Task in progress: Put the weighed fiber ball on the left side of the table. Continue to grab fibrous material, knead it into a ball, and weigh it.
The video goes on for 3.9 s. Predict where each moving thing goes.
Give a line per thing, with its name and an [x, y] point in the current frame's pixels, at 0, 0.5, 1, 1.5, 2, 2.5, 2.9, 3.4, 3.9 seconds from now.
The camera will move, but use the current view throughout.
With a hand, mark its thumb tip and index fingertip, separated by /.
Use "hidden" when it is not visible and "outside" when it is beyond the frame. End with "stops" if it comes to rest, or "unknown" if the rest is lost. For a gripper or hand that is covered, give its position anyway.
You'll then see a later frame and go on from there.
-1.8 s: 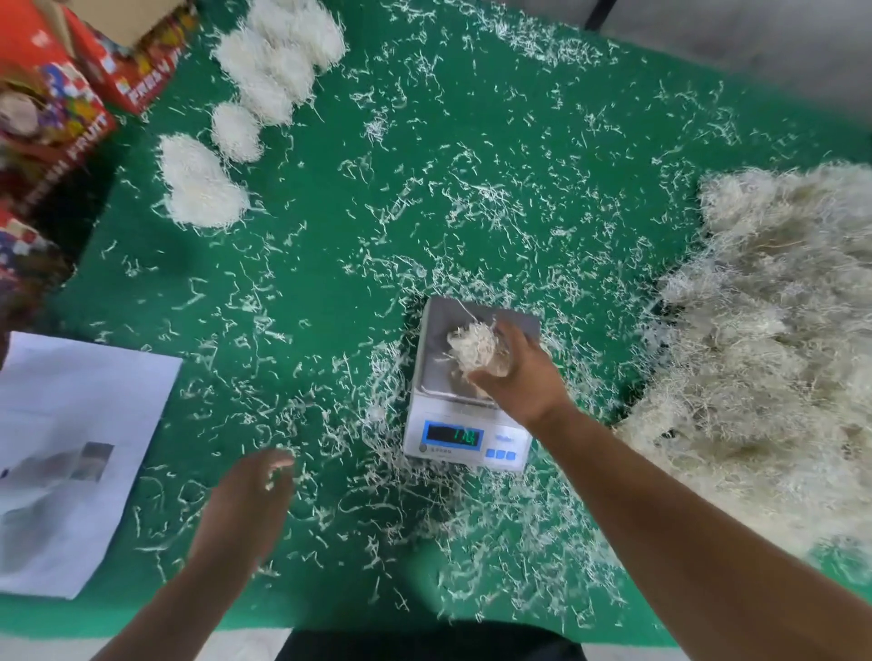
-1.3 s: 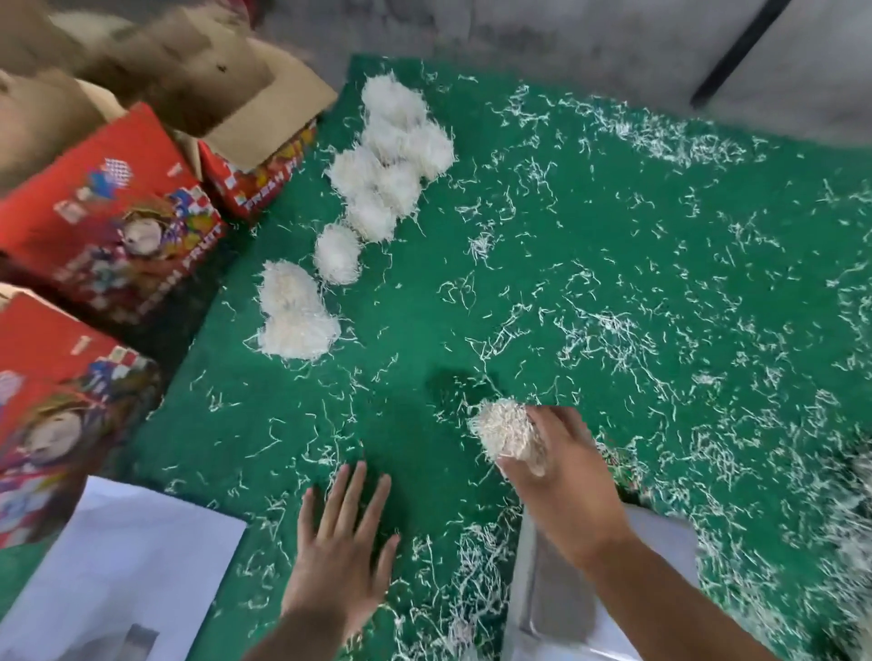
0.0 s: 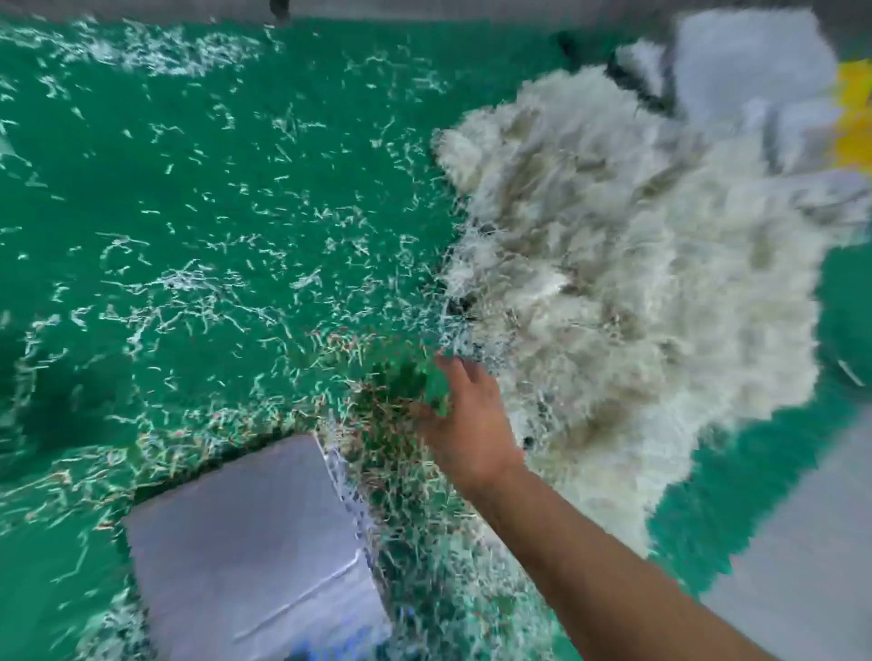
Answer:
white fiber ball: hidden hidden hidden outside outside outside outside outside [843, 522]

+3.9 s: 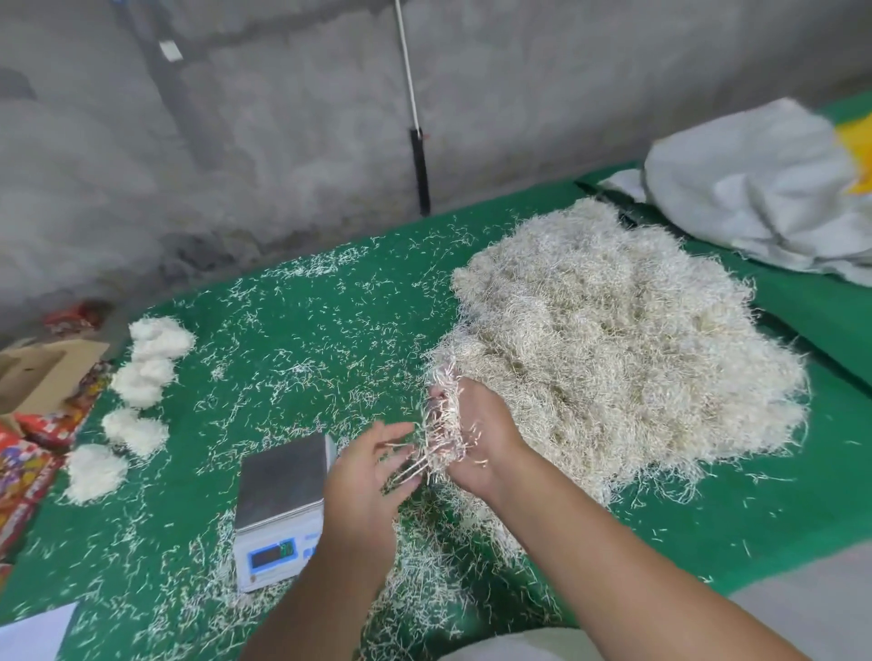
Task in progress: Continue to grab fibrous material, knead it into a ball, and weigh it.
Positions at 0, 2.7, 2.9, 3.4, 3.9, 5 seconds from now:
white fiber ball: [444, 425] [284, 469] stops
left hand: [382, 429]/[410, 423] outside outside outside outside [353, 584]/[363, 583]
right hand: [444, 393]/[440, 402] [332, 450]/[345, 435] [385, 475]/[392, 466] [402, 571]/[412, 529] [423, 542]/[417, 556] [410, 515]/[412, 524]

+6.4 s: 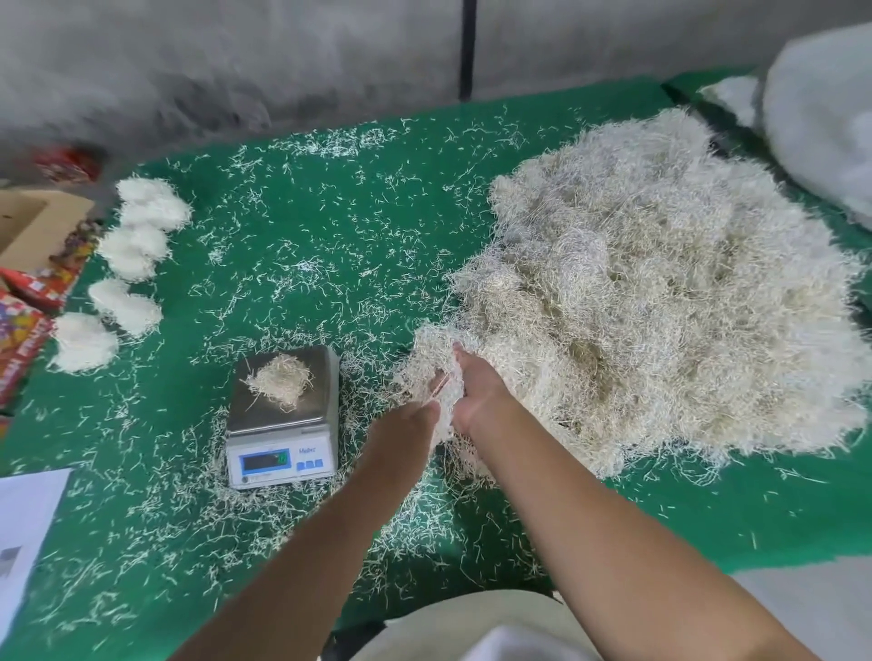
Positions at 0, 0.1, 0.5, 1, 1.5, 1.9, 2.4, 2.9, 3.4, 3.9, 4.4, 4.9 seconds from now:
left hand: [406, 410]/[415, 397] [411, 409]/[424, 407] [346, 442]/[349, 467] [240, 466]/[248, 480] [224, 379]/[225, 366] [230, 390]/[224, 363] [197, 415]/[200, 391] [189, 480]/[200, 468] [275, 514]/[278, 509] [367, 464]/[371, 459] [385, 500]/[390, 485] [399, 456]/[395, 439]
right hand: [447, 343]/[449, 379] [461, 336]/[443, 360] [495, 341]/[510, 354] [466, 458]/[495, 448] [479, 509]/[500, 503] [465, 551]/[493, 538] [402, 523]/[420, 513] [387, 520]/[395, 513] [426, 472]/[452, 451] [350, 525]/[337, 506] [441, 481]/[456, 443] [415, 508]/[382, 498]

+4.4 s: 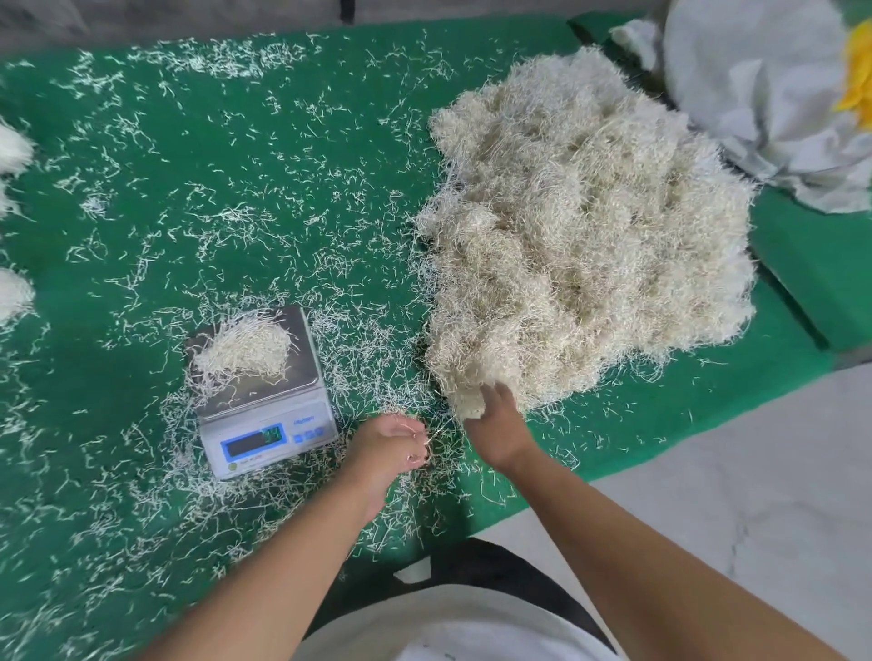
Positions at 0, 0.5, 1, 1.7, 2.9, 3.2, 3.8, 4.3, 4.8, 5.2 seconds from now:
white fiber ball: [249, 349] [249, 349] [249, 349] [249, 349] [249, 349] [249, 349] [286, 337] [350, 388] [361, 419] [254, 413]
left hand: [423, 448]/[424, 433] [429, 403]/[412, 390] [398, 421]/[404, 423] [151, 387]/[159, 381] [123, 404]/[127, 391] [139, 352]/[128, 343] [304, 362]/[275, 309] [358, 411]/[349, 381] [380, 394]/[345, 393] [267, 402]/[263, 406]
right hand: [472, 419]/[473, 382] [462, 447]/[435, 445] [465, 367]/[452, 383] [456, 439]/[471, 444] [440, 470]/[444, 481] [449, 484]/[451, 493] [471, 549]/[475, 562] [419, 459]/[426, 466] [389, 397]/[395, 412] [538, 275]/[541, 286]

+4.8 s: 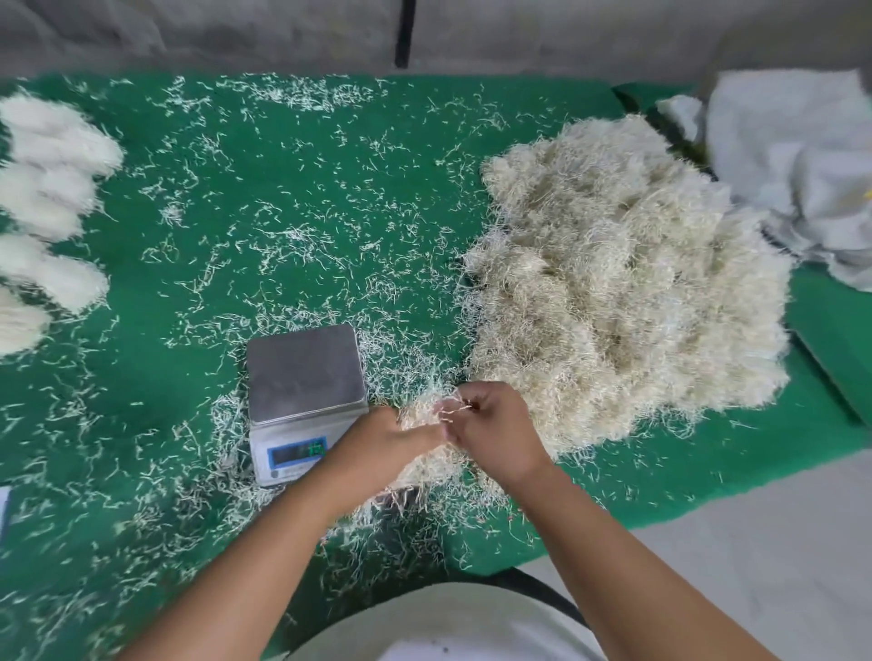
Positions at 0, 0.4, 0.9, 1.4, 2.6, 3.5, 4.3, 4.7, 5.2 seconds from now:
white fiber ball: [425, 443] [323, 425] [446, 345] [448, 324] [415, 422] [394, 411] [408, 406] [290, 367] [289, 367]
left hand: [453, 421]/[404, 415] [340, 416]/[333, 420] [441, 339]/[437, 326] [432, 310]/[451, 315] [410, 355]/[441, 359] [403, 371]/[400, 394] [402, 402]/[389, 375] [286, 366]/[255, 360] [175, 448]/[174, 441]
right hand: [450, 425]/[457, 440] [593, 324]/[593, 334] [472, 381]/[492, 305] [470, 363]/[480, 423] [417, 351]/[385, 327] [394, 362]/[342, 392] [407, 401]/[416, 413] [422, 437]/[417, 438] [414, 467]/[406, 465]

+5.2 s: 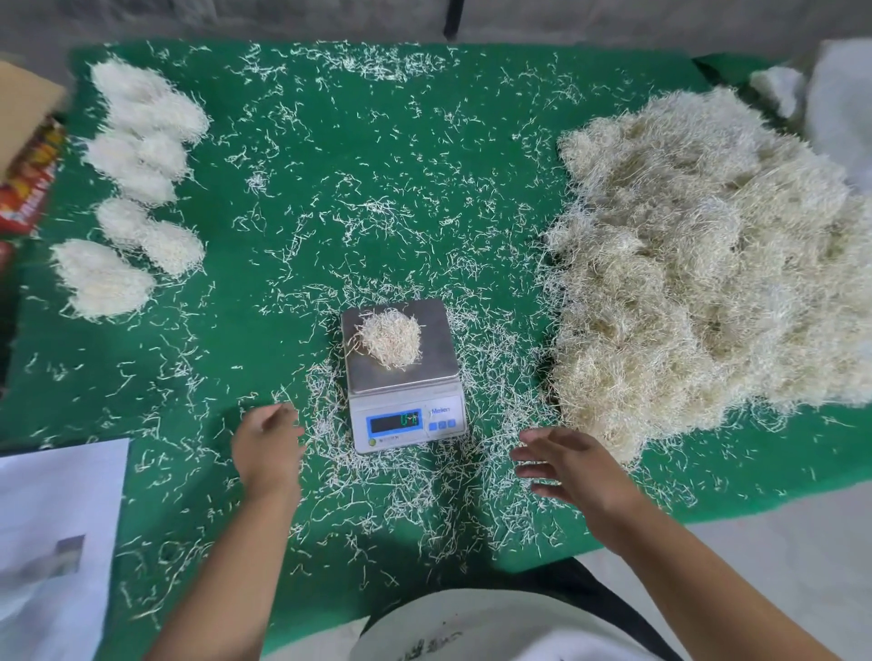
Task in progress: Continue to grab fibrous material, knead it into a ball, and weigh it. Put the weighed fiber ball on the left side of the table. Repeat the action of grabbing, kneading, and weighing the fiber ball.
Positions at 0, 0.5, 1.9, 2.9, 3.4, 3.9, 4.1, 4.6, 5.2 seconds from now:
white fiber ball: [390, 338] [390, 338] [379, 359] hidden hidden [207, 190] [207, 190] hidden hidden
loose white fiber clump: hidden hidden hidden hidden hidden hidden hidden [635, 383] [655, 430]
left hand: [288, 412]/[285, 405] [280, 419]/[282, 411] [387, 376]/[382, 334] unknown
right hand: [532, 443]/[521, 441] [518, 437]/[507, 437] [523, 419]/[518, 420] unknown

